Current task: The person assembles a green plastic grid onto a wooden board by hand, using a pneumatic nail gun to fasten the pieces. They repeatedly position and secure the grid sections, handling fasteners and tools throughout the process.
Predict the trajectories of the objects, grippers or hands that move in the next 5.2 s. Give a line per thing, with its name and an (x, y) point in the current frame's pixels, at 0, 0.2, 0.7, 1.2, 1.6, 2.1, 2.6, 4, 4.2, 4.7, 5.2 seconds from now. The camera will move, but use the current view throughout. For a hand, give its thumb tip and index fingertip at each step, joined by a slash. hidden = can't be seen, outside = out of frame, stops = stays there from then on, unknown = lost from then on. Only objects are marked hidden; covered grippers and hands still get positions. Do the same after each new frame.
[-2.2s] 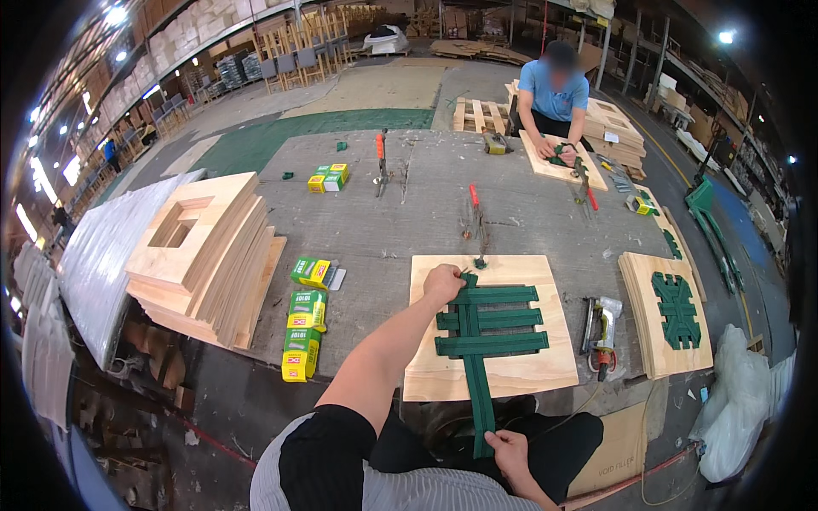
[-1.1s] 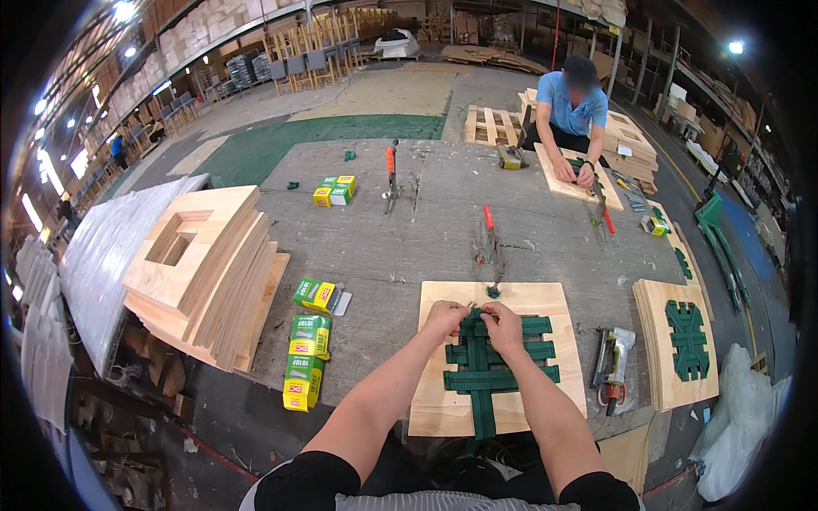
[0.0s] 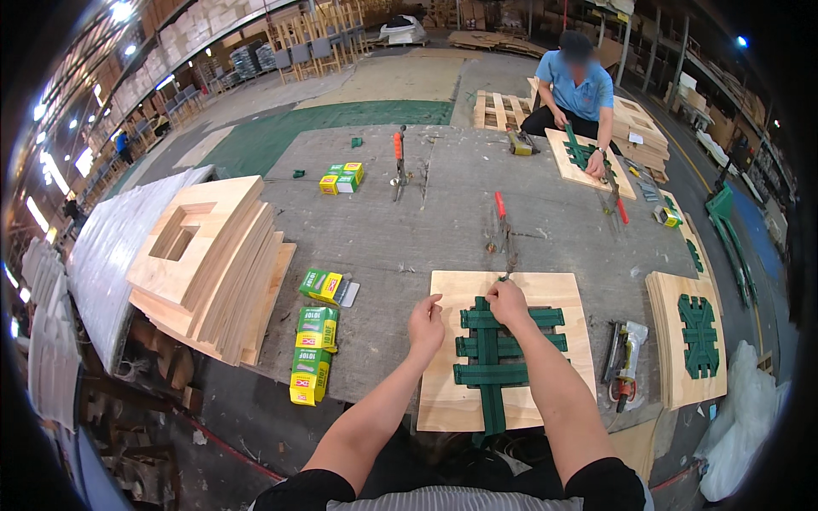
silver pneumatic staple gun: (626, 358) (626, 358) (626, 358) (626, 358) (626, 358) (628, 350) (621, 350) (518, 317) (512, 315) (505, 317) (500, 315)
left hand: (436, 305)/(437, 292) (443, 312)/(447, 299) (449, 306)/(456, 291) (459, 305)/(469, 291) (482, 325)/(486, 306) (476, 318)/(477, 301) (474, 316)/(478, 297) (484, 318)/(487, 299) (484, 318)/(487, 299) (484, 317)/(486, 301) (482, 319)/(484, 309)
right hand: (488, 296)/(490, 294) (492, 298)/(495, 296) (490, 296)/(493, 295) (489, 296)/(492, 295) (483, 305)/(488, 307) (617, 340)/(622, 346) (614, 350)/(626, 353) (501, 296)/(505, 299) (496, 297)/(501, 300) (491, 299)/(498, 304) (486, 297)/(491, 302)

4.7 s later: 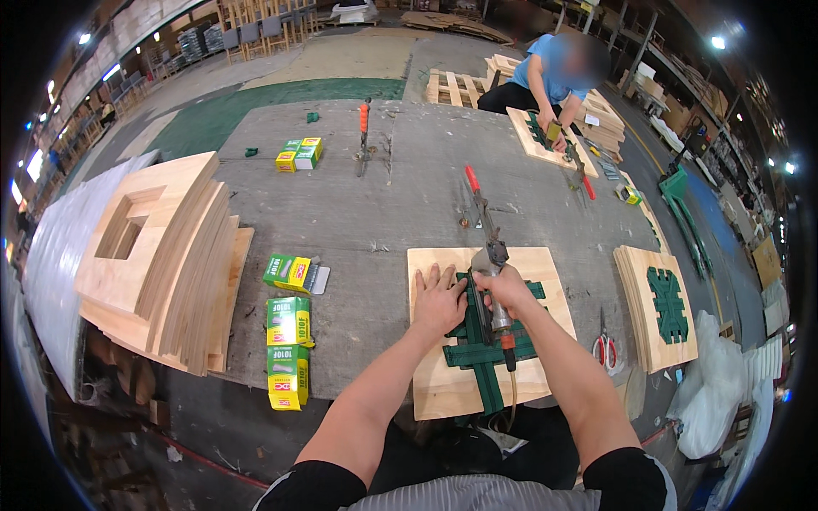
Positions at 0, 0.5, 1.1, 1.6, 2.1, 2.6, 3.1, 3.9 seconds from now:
green webbing strap: (481, 355) (483, 354) (484, 352) (484, 352) (491, 353) (481, 361) (480, 376) (476, 367)
silver pneumatic staple gun: (493, 291) (488, 290) (495, 295) (509, 302) (573, 317) stops
left hand: (464, 293)/(464, 276) (463, 295)/(462, 285) (462, 294)/(460, 285) (465, 295)/(462, 290) (452, 330)/(453, 321) (498, 418)/(476, 395) (498, 443)/(501, 450) (465, 406)/(492, 373)
right hand: (473, 274)/(479, 278) (468, 272)/(472, 276) (473, 278)/(478, 281) (492, 277)/(495, 280) (575, 287)/(567, 293) (566, 325)/(568, 318) (490, 367)/(468, 383) (474, 395)/(466, 409)

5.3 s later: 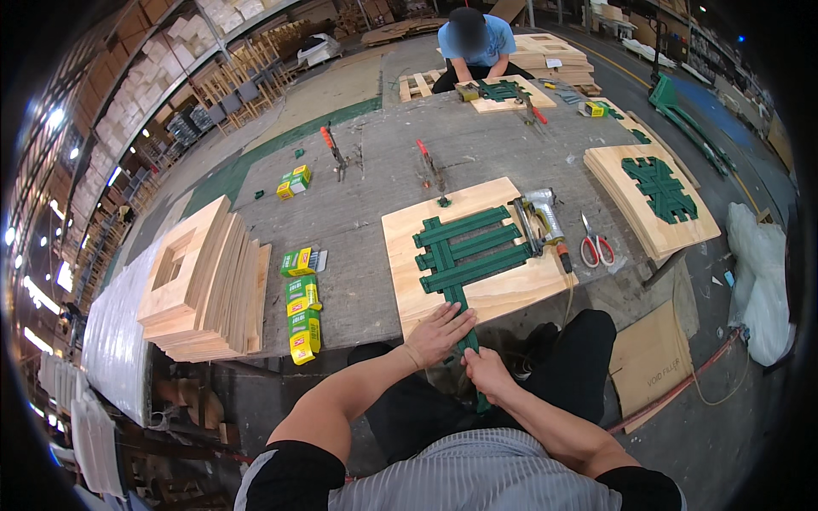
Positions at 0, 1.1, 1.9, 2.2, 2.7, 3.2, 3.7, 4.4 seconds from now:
green webbing strap: (460, 313) (461, 315) (461, 304) (467, 300) (463, 299) (467, 293) (463, 300) (474, 299)
silver pneumatic staple gun: (542, 221) (542, 221) (542, 221) (542, 221) (542, 221) (553, 227) (555, 210) (493, 319)
left hand: (451, 340)/(476, 316) (453, 344)/(477, 319) (473, 386)/(479, 367) (479, 340)/(480, 337) (478, 334)/(478, 323) stops
right hand: (466, 350)/(463, 366) (471, 356)/(468, 371) (469, 350)/(473, 365) (475, 346)/(473, 353) (499, 354)/(497, 351) (545, 217)/(553, 217) (542, 195)/(548, 191) (472, 307)/(476, 306)

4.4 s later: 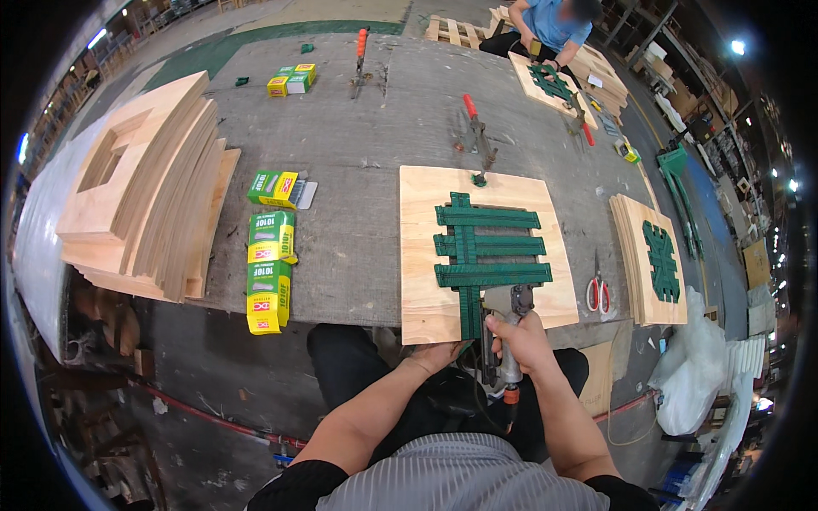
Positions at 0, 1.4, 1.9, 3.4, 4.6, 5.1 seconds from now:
green webbing strap: (469, 294) (472, 292) (470, 291) (447, 296) (464, 308) (460, 305)
silver pneumatic staple gun: (505, 339) (484, 337) (518, 348) (517, 334) (618, 322) (643, 304)
left hand: (470, 338)/(469, 320) (470, 336)/(467, 322) (475, 335)/(471, 321) (472, 252)/(477, 264) (477, 293)/(462, 298) (464, 306)/(448, 314)
right hand: (489, 319)/(490, 318) (474, 328)/(478, 327) (507, 329)/(508, 324) (479, 320)/(484, 319) (567, 272)/(556, 279) (561, 264)/(560, 284)

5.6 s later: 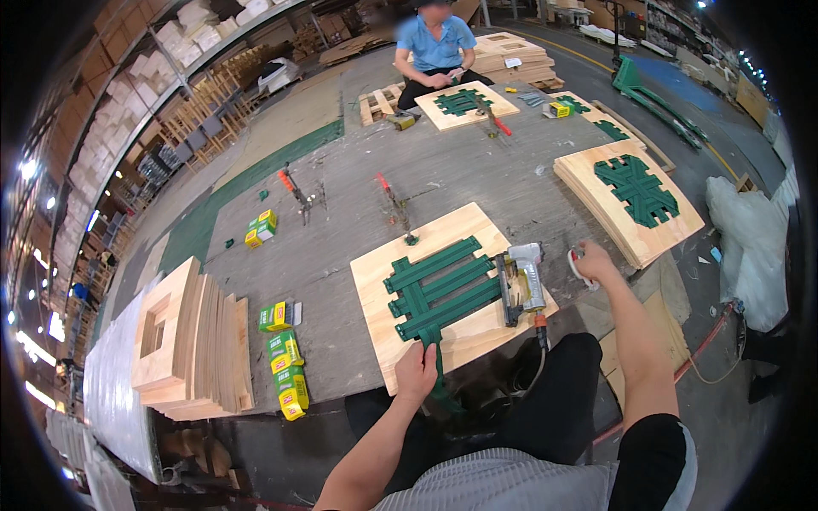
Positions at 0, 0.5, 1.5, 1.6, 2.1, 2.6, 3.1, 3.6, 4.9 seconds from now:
green webbing strap: (433, 347) (401, 362) (430, 369) (426, 384) (427, 388) (423, 383) (391, 401) (406, 397) (464, 350)
silver pneumatic staple gun: (523, 284) (523, 284) (523, 284) (523, 284) (502, 288) (537, 263) stops
red-handled scissors: (582, 266) (475, 320) (453, 318) (498, 275) (566, 267) stops
left hand: (434, 345)/(428, 352) (388, 327)/(403, 333) (420, 368)/(428, 372) (415, 387)/(422, 389) (410, 384)/(427, 388) (403, 382)/(416, 383) (376, 390)/(391, 394) (393, 394)/(404, 399) (436, 309)/(436, 305)
right hand: (572, 260)/(581, 241) (486, 337)/(481, 311) (454, 323)/(450, 307) (491, 279)/(496, 264) (512, 280)/(525, 273) (536, 258)/(549, 247) (527, 229)/(528, 202) unknown

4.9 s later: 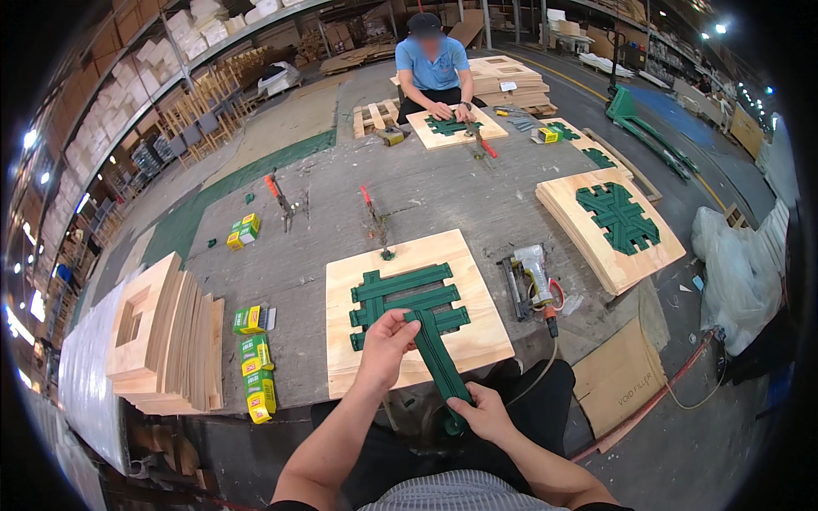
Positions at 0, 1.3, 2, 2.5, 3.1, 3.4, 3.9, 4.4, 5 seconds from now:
green webbing strap: (440, 364) (440, 353) (441, 328) (433, 341) (429, 315) (432, 314) (437, 321) stops
left hand: (415, 321)/(415, 317) (439, 312)/(435, 314) (426, 278)/(420, 271) (419, 274)/(416, 274) (416, 248)/(417, 249) (423, 263)/(423, 250) (422, 267)/(417, 266) (422, 256)/(422, 264) (418, 266)/(414, 260)
right hand: (448, 402)/(450, 399) (437, 317)/(434, 321) (440, 358)/(448, 345) (420, 282)/(419, 282) (415, 339)/(417, 324) (422, 358)/(422, 343) (433, 376)/(433, 362) (441, 263)/(442, 257) (429, 264)/(428, 260)

